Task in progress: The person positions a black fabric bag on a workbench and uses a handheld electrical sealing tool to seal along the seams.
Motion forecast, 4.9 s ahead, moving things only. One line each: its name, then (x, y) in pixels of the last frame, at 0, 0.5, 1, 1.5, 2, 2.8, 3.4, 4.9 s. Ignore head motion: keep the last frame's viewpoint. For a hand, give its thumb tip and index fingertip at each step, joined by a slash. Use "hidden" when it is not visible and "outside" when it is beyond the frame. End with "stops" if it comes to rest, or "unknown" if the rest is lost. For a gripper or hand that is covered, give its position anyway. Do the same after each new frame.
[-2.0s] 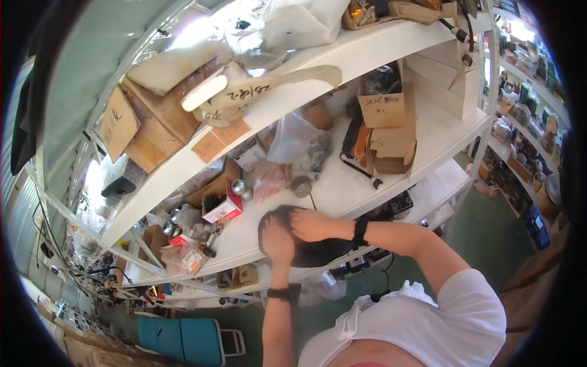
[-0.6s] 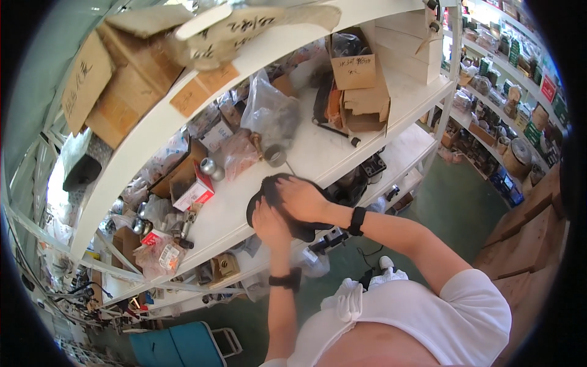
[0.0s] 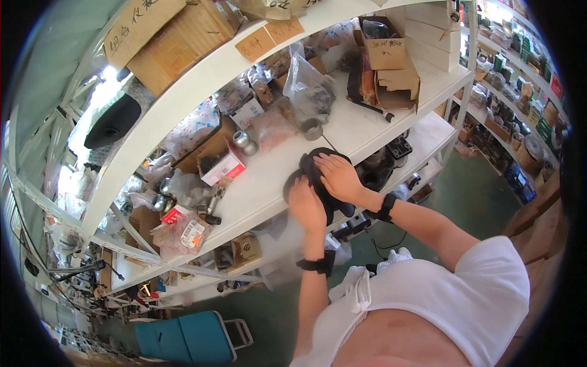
black fabric bag: (319, 186) (312, 189) (363, 129) (426, 62) (352, 93) (424, 65) (347, 89) (372, 134)
left hand: (312, 188)/(305, 179) (305, 191)/(294, 188) (358, 134)/(333, 130) (419, 64)/(411, 58) (337, 100)/(331, 92) (415, 69)/(408, 62) (346, 108)/(339, 95) (391, 155)/(366, 142)
right hand: (322, 179)/(317, 163) (315, 189)/(308, 175) (377, 111)/(351, 92) (436, 9)/outside (315, 43)/(299, 19) outside (306, 21)/(302, 13) (380, 104)/(358, 99)

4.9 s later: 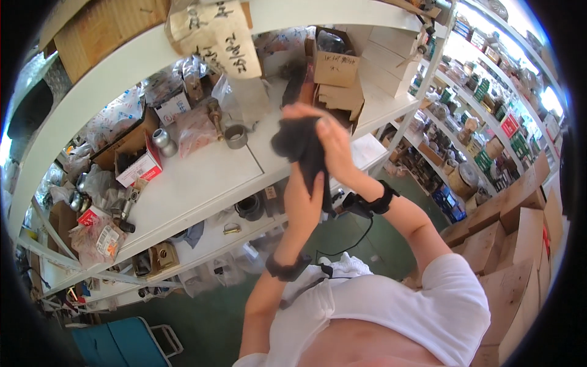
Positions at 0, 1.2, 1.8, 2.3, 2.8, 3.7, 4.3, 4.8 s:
black fabric bag: (305, 151) (251, 190) (271, 145) (260, 133) (251, 166) (153, 200) (154, 207) (155, 220)
left hand: (322, 174)/(296, 157) (241, 190)/(234, 177) (269, 151)/(258, 145) (262, 130)/(261, 131) (247, 179)/(239, 175) (145, 213)/(138, 216) (149, 222)/(141, 225) (161, 239)/(152, 243)
right hand: (321, 122)/(297, 112) (300, 214)/(294, 196) (284, 159)/(281, 143) (274, 141)/(276, 139) (265, 172)/(267, 168) (171, 201)/(172, 198) (172, 200)/(173, 197) (168, 212)/(169, 209)

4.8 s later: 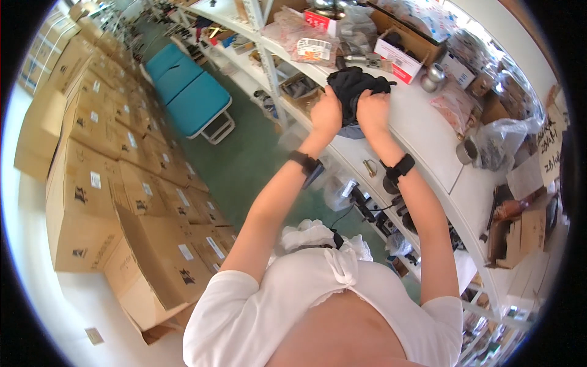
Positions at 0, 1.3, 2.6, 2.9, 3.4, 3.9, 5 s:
black fabric bag: (353, 89) (241, 179) (163, 95) (181, 43) (229, 18) stops
left hand: (337, 101)/(328, 93) (239, 180)/(237, 174) (161, 112)/(159, 112) (170, 52)/(172, 52) (222, 15)/(224, 12) stops
right hand: (368, 100)/(370, 100) (257, 171)/(247, 163) (168, 79)/(167, 76) (196, 25)/(197, 18) (231, 27)/(243, 13) (226, 27)/(234, 14) (225, 26)/(232, 14)

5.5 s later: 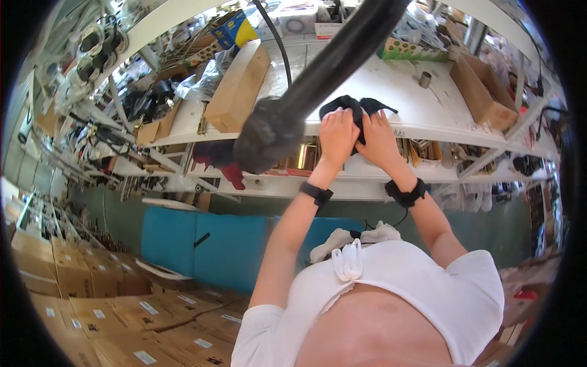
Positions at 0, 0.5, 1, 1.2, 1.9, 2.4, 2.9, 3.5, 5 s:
black fabric bag: (355, 117) (344, 120) (337, 122) (333, 124) (362, 126) (347, 124) (341, 123) (318, 110) (359, 127)
left hand: (353, 124)/(349, 112) (345, 120)/(342, 108) (333, 123)/(330, 111) (323, 125)/(321, 112) (342, 96)/(334, 89) (327, 95)/(324, 83) (318, 98)/(315, 88) (308, 88)/(305, 76) (342, 124)/(337, 110)
right hand: (359, 139)/(363, 111) (348, 139)/(351, 109) (345, 142)/(347, 107) (337, 143)/(342, 108) (355, 94)/(362, 70) (321, 96)/(321, 87) (317, 94)/(319, 83) (304, 81)/(315, 71) (358, 119)/(353, 91)

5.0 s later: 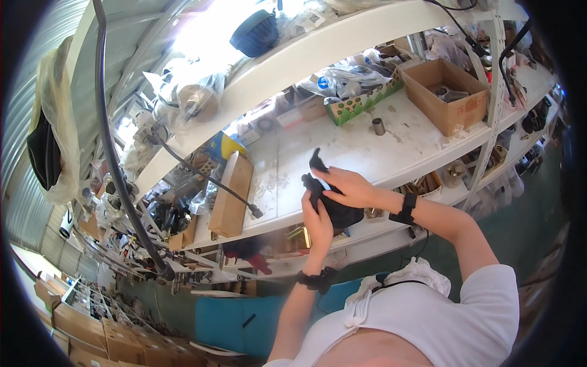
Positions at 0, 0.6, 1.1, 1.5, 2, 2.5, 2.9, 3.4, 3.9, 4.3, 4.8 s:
black fabric bag: (334, 200) (322, 165) (361, 142) (330, 168) (382, 201) (380, 196) (365, 203) (317, 207) (333, 192) stops
left hand: (319, 203)/(312, 192) (313, 168)/(291, 151) (372, 160)/(356, 142) (323, 178)/(307, 164) (355, 224)/(354, 206) (365, 218)/(357, 219) (350, 224)/(348, 227) (298, 200)/(288, 195) (328, 183)/(319, 170) (344, 176)/(319, 163) (344, 187)/(325, 168)
right hand: (329, 194)/(315, 173) (258, 111)/(229, 88) (328, 78)/(307, 49) (288, 117)/(263, 98) (407, 169)/(406, 152) (354, 166)/(357, 151) (328, 185)/(330, 168) (343, 201)/(346, 182) (337, 168)/(338, 157) (334, 149)/(331, 146) (362, 159)/(353, 160)

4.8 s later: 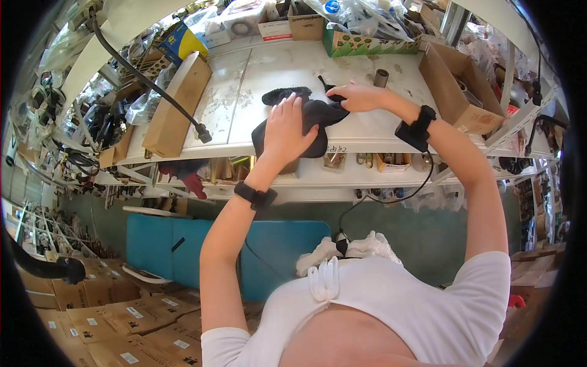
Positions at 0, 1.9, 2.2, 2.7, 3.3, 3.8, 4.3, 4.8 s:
black fabric bag: (301, 126) (318, 119) (320, 127) (324, 121) (321, 127) (321, 119) (326, 132) (322, 124)
left hand: (314, 127)/(299, 99) (329, 111)/(311, 92) (334, 136)/(326, 115) (336, 110)/(322, 96) (336, 132)/(327, 111) (330, 109)/(315, 92) (335, 139)/(327, 118) (332, 118)/(322, 98)
right hand: (342, 104)/(330, 99) (323, 77)/(311, 73) (344, 101)/(328, 94) (328, 75)/(313, 70) (349, 91)/(329, 83) (320, 68)/(308, 65) (358, 108)/(332, 106) (323, 95)/(309, 85)

